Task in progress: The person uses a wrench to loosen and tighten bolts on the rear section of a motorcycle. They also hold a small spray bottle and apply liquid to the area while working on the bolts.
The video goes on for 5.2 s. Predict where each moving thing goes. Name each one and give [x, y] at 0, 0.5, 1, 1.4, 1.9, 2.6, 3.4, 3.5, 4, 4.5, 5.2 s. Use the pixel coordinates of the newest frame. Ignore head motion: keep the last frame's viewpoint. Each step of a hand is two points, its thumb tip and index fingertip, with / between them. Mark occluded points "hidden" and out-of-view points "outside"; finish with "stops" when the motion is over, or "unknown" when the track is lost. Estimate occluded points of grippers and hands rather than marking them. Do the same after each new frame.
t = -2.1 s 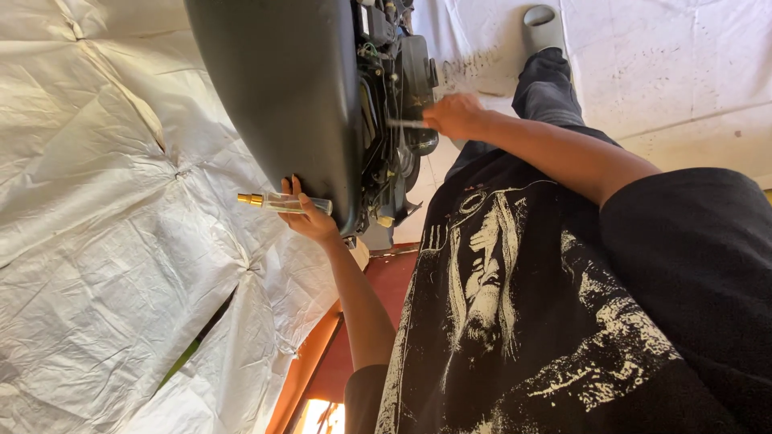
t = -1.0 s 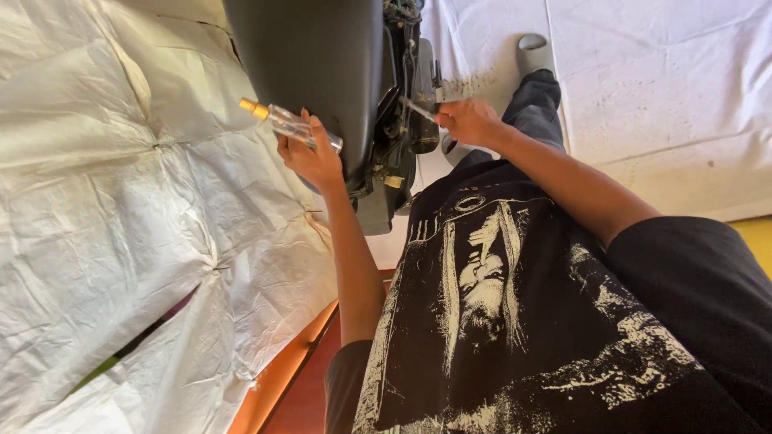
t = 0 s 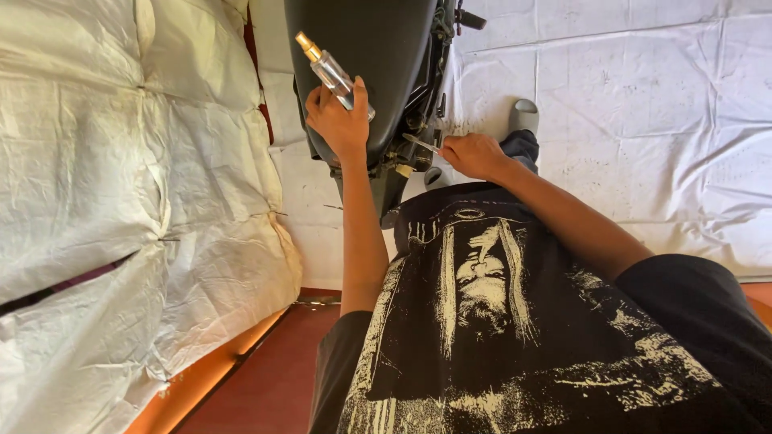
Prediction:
thin gray brush-like tool: [426, 145] [421, 139] [426, 144] [422, 137] [420, 142] [406, 141] [416, 142] [416, 146] [424, 141] [419, 143] [426, 141]
left hand: [360, 84]/[344, 85] [360, 82]/[341, 76] [355, 78]/[343, 79] [353, 76]/[345, 78] [350, 76]/[343, 78] [344, 77]/[341, 83] stops
right hand: [441, 151]/[453, 151] [439, 139]/[434, 134] [435, 150]/[420, 135] [433, 141]/[416, 133] [431, 146]/[415, 139] [428, 153]/[412, 143] [432, 153]/[427, 144] [427, 158]/[426, 157] [435, 154]/[443, 159] [428, 157]/[438, 168] [437, 154]/[444, 163]

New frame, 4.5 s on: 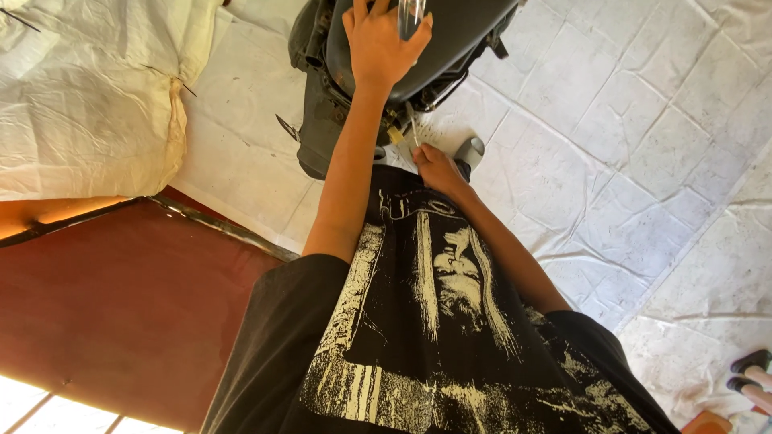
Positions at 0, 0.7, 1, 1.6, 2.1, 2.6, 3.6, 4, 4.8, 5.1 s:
clear spray bottle with gold nozzle: [411, 13] [408, 16] [408, 16] [402, 14] [402, 16] [409, 8] outside outside outside outside
thin gray brush-like tool: [415, 130] [420, 133] [424, 128] [432, 132] [436, 126] [440, 122] [442, 100] [436, 102] [439, 103] [443, 101]
left hand: [427, 18]/[415, 16] [425, 19]/[413, 19] [427, 18]/[413, 24] [420, 20]/[407, 17] [422, 18]/[406, 20] [428, 9]/[412, 7] [420, 5]/outside [421, 6]/outside [419, 1]/outside [420, 2]/outside
right hand: [415, 148]/[414, 163] [423, 151]/[420, 162] [430, 149]/[425, 159] [445, 147]/[433, 152] [448, 140]/[442, 144] [453, 133]/[448, 132] [463, 105]/[455, 108] stops

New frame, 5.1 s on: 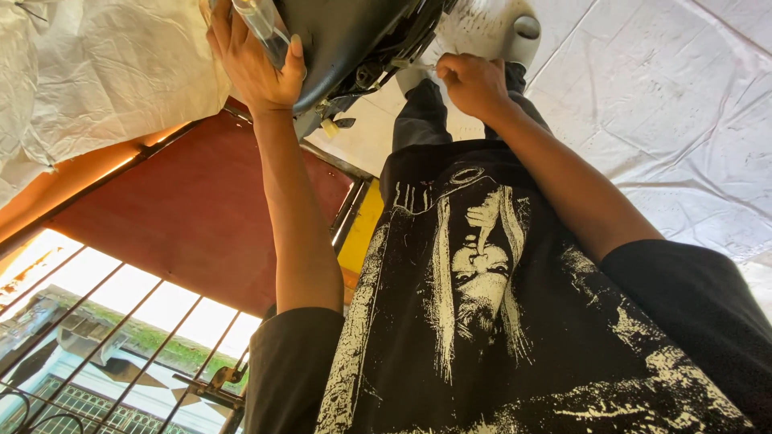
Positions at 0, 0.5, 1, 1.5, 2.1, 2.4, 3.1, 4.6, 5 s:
clear spray bottle with gold nozzle: [262, 24] [259, 26] [264, 29] [271, 21] [270, 20] [274, 19] [276, 17] [350, 201] [356, 202]
thin gray brush-like tool: [422, 66] [438, 54] [443, 53] [429, 67] [422, 70] [428, 71] [416, 66] [398, 87] [393, 100]
left hand: [300, 37]/[277, 4] [297, 38]/[279, 21] [300, 45]/outside [310, 40]/outside [307, 41]/outside [311, 38]/outside [302, 15]/outside [368, 193]/[347, 184] [325, 175]/[366, 190]
right hand: [446, 71]/[440, 77] [463, 67]/[454, 73] [465, 64]/[455, 69] [456, 74]/[448, 81] [455, 78]/[447, 83] [458, 78]/[449, 81] [437, 88]/[433, 92] [417, 105]/[418, 108] [411, 115]/[414, 120]

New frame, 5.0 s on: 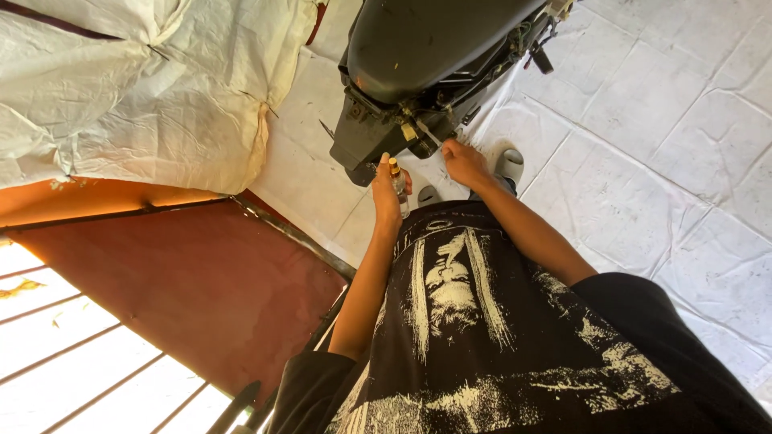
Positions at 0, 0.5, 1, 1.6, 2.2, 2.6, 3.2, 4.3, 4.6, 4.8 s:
thin gray brush-like tool: [432, 137] [443, 133] [426, 138] [439, 121] [445, 102] [434, 103] [429, 101] [428, 88] [427, 86] [419, 91]
left hand: [382, 155]/[408, 180] [386, 156]/[397, 184] [385, 166]/[391, 191] [409, 170]/[423, 190] [422, 158]/[443, 175] [432, 155]/[458, 166] [432, 158]/[460, 163] stops
right hand: [444, 149]/[443, 158] [455, 144]/[452, 153] [441, 146]/[440, 152] [452, 113]/[456, 116] [447, 88]/[463, 88] [435, 85]/[452, 82] [430, 81]/[442, 80] [422, 64]/[435, 66] [422, 65]/[431, 66] [421, 67]/[428, 69]

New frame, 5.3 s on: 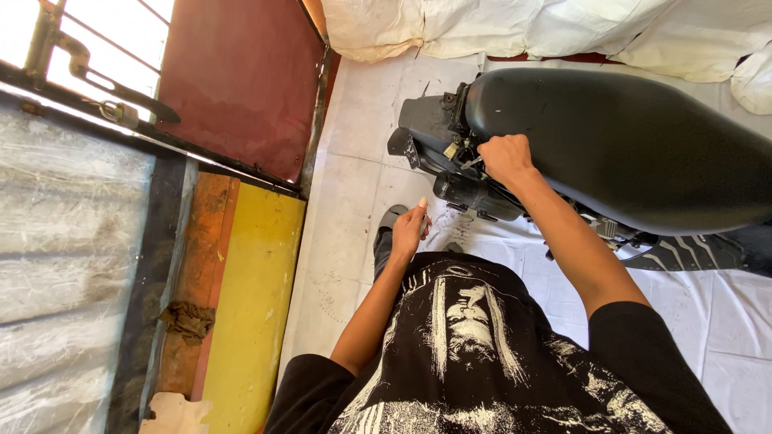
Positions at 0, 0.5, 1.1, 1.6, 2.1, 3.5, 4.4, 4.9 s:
clear spray bottle with gold nozzle: hidden hidden hidden [431, 234] hidden [409, 234] [391, 240] [383, 244]
thin gray brush-like tool: [474, 160] [485, 161] [486, 169] [478, 199] [475, 214] [469, 245] [470, 240] [467, 235]
left hand: [426, 201]/[432, 225] [428, 202]/[433, 226] [433, 204]/[436, 228] [440, 215]/[435, 237] [437, 217]/[430, 238] [427, 213]/[416, 234] [417, 219]/[406, 240] [414, 221]/[402, 242]
right hand: [491, 152]/[496, 164] [500, 152]/[509, 167] [503, 167]/[509, 179] [494, 204]/[495, 204] [487, 223]/[489, 220] [467, 263]/[459, 260] [458, 257]/[452, 253] [454, 249]/[449, 244]

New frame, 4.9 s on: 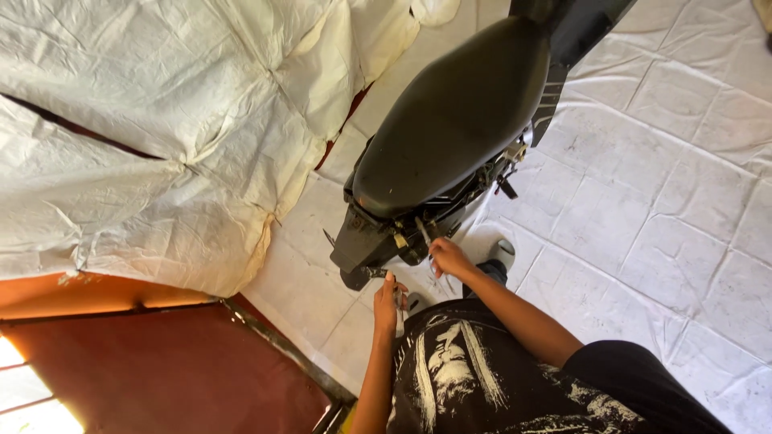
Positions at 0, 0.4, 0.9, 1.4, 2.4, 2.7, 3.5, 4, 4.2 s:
thin gray brush-like tool: [425, 234] [421, 234] [422, 234] [427, 234] [421, 235] [421, 240] [397, 258] [401, 247] [400, 247]
right hand: [433, 250]/[428, 252] [430, 249]/[425, 253] [428, 251]/[423, 254] [433, 250]/[431, 253] [430, 252]/[425, 257] [428, 257]/[424, 261] [408, 272]/[409, 278] [414, 261]/[413, 267] [412, 260]/[411, 267]

